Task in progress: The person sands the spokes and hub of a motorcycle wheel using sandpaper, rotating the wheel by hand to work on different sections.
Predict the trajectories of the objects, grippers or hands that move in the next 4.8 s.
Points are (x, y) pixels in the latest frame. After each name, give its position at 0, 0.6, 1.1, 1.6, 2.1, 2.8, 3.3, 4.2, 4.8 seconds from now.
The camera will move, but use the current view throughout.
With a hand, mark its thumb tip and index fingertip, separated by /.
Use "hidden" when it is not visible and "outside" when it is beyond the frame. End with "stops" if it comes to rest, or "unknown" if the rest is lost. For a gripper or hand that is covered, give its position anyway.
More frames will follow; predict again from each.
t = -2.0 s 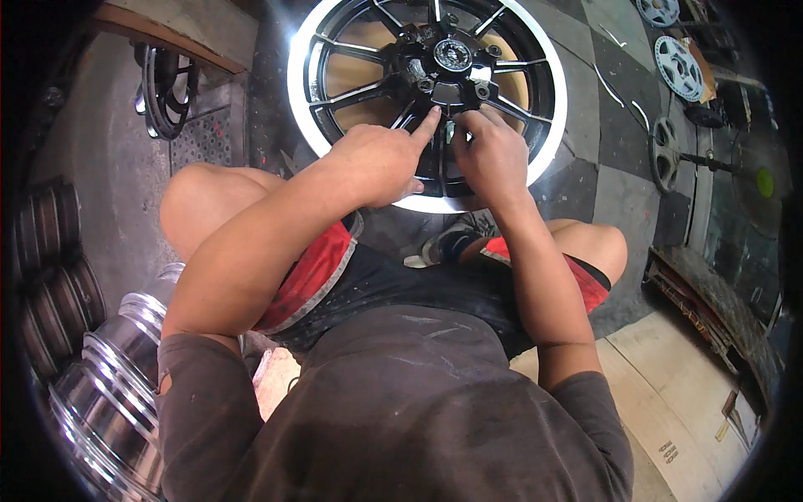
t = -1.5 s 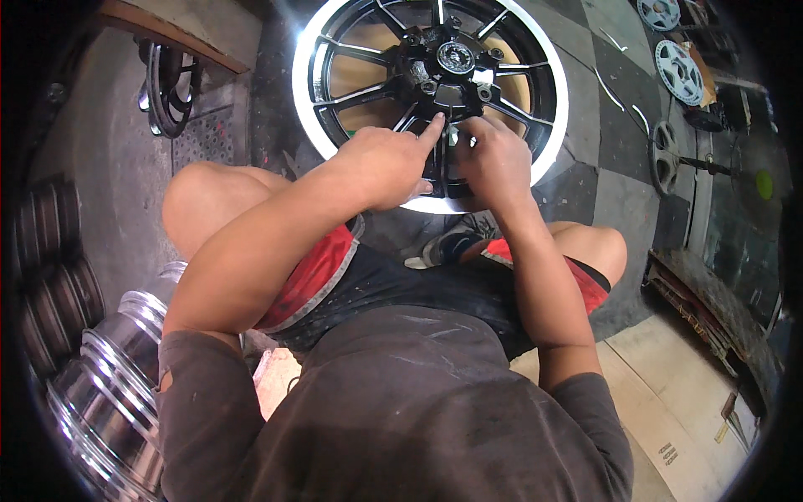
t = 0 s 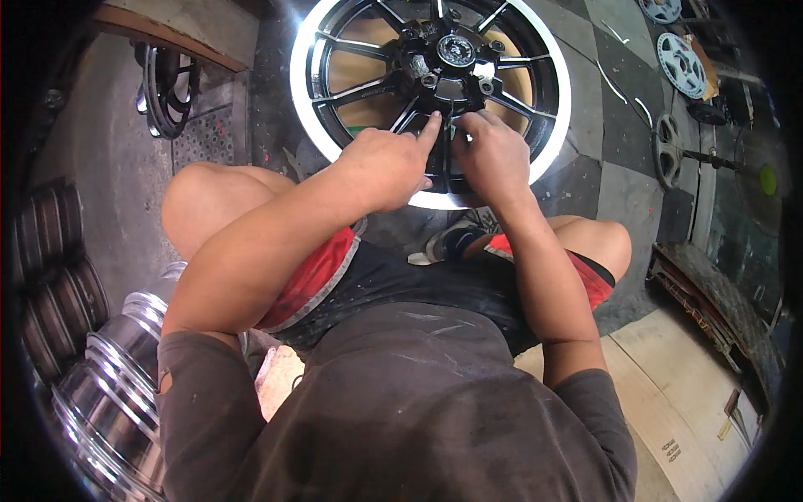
thin flat metal scraper blade: (459, 128) (459, 127) (523, 112) (559, 144) (514, 165) (506, 148) stops
left hand: (426, 183)/(431, 116) (427, 182)/(430, 113) (446, 188)/(437, 116) (449, 185)/(437, 133) (455, 168)/(453, 151) (419, 222)/(429, 125) (396, 214)/(426, 131) (397, 208)/(426, 132) (394, 205)/(425, 132)
right hand: (461, 133)/(462, 126) (461, 133)/(462, 125) (517, 119)/(520, 104) (550, 117)/(527, 88) (470, 163)/(476, 157) (468, 132)/(469, 124) (467, 131)/(465, 120) stops

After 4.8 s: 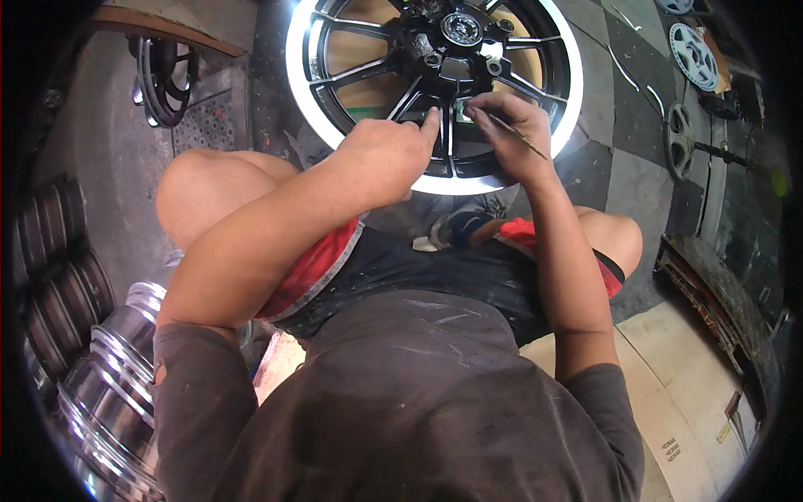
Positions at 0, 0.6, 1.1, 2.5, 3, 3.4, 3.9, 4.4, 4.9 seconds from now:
thin flat metal scraper blade: (512, 131) (510, 129) (514, 129) (502, 113) (513, 121) (503, 116) (514, 113) (526, 119) (462, 111)
left hand: (397, 189)/(429, 113) (398, 187)/(429, 112) (398, 186)/(430, 113) (396, 189)/(429, 117) (394, 187)/(428, 115) (395, 189)/(428, 115) (396, 196)/(431, 113) (419, 205)/(443, 130) (438, 120)/(419, 114)
right hand: (472, 112)/(470, 100) (473, 110)/(470, 98) (472, 112)/(470, 101) (464, 117)/(464, 112) (468, 110)/(468, 100) (463, 116)/(465, 108) (472, 121)/(470, 116) (536, 101)/(517, 68) (487, 116)/(484, 106)

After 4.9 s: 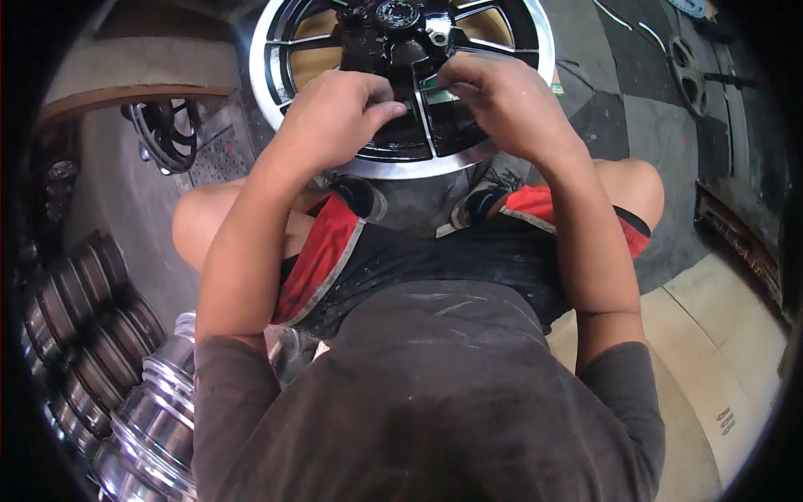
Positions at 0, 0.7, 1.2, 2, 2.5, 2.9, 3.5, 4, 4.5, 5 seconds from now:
thin flat metal scraper blade: (427, 92) (428, 90) (429, 92) (434, 122) (436, 128) (437, 136) (444, 145) (444, 150) (505, 76) (502, 80)
left hand: (404, 107)/(388, 106) (419, 182)/(412, 88) (417, 184)/(408, 96) (411, 185)/(417, 127) (413, 185)/(420, 134) (413, 188)/(423, 140) (411, 186)/(428, 150) (408, 186)/(429, 154) (417, 182)/(403, 91) (418, 220)/(420, 131)
right hand: (454, 90)/(448, 81) (434, 91)/(441, 84) (440, 93)/(448, 90) (446, 117)/(451, 113) (453, 130)/(458, 121) (454, 132)/(458, 124) (462, 146)/(465, 136) (464, 148)/(465, 144) (504, 69)/(511, 64) (504, 69)/(509, 62)

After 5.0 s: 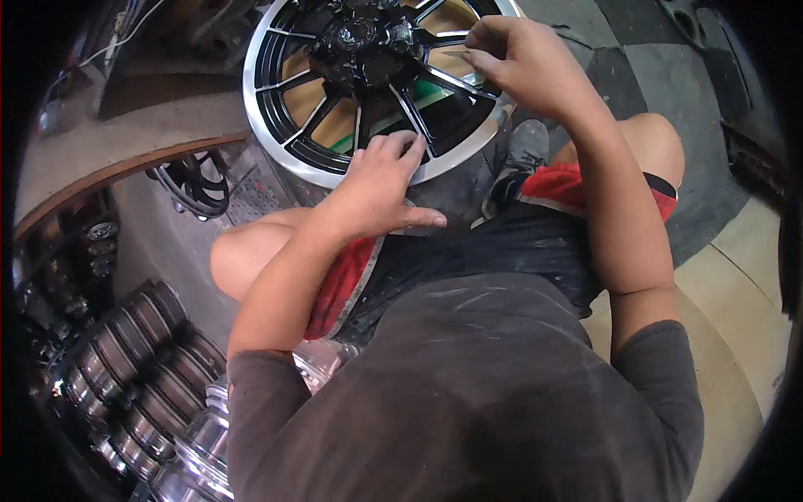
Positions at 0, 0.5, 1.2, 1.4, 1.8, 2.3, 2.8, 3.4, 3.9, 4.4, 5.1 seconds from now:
thin flat metal scraper blade: (474, 65) (409, 128) (391, 89) (389, 88) (387, 89) (392, 96) (390, 92) (394, 94) (397, 110) stops
left hand: (433, 222)/(416, 136) (365, 100)/(386, 117) (369, 110)/(375, 95) (368, 112)/(373, 97) (368, 113)/(371, 100) (370, 120)/(374, 113) (369, 116)/(374, 101) (373, 121)/(373, 121) (376, 126)/(379, 115) (376, 120)/(379, 114) (377, 117)/(379, 112)
right hand: (470, 54)/(476, 44) (416, 103)/(414, 100) (407, 87)/(408, 77) (405, 86)/(404, 77) (403, 85)/(402, 77) (407, 89)/(409, 86) (414, 91)/(408, 81) (413, 94)/(410, 88) (418, 101)/(415, 96) stops

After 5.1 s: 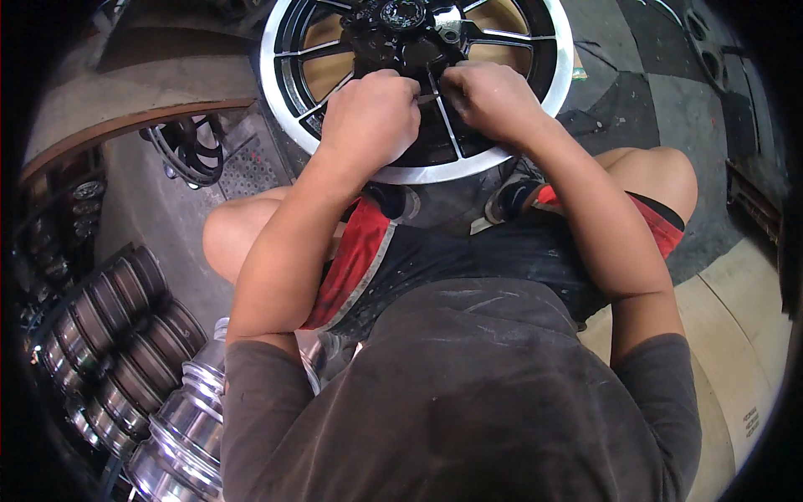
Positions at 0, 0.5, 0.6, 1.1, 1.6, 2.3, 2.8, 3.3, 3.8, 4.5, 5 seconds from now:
thin flat metal scraper blade: (428, 98) (440, 133) (441, 137) (443, 143) (448, 156) (457, 78) (543, 43) (505, 87) (498, 94) (500, 94) (582, 27)
left hand: (407, 102)/(408, 97) (419, 137)/(419, 129) (417, 138)/(419, 132) (419, 143)/(418, 137) (422, 156)/(423, 149) (445, 93)/(450, 71) (403, 131)/(440, 96) (402, 139)/(419, 149) (418, 128)/(435, 89) (426, 148)/(435, 110) (297, 66)/(272, 62)
right hand: (454, 90)/(453, 89) (469, 125)/(462, 123) (471, 128)/(464, 127) (469, 137)/(469, 131) (478, 151)/(477, 143) (449, 117)/(434, 94) (545, 1)/(507, 13) (484, 60)/(481, 53) (483, 83)/(479, 69) (489, 83)/(488, 71) (581, 16)/(571, 16)

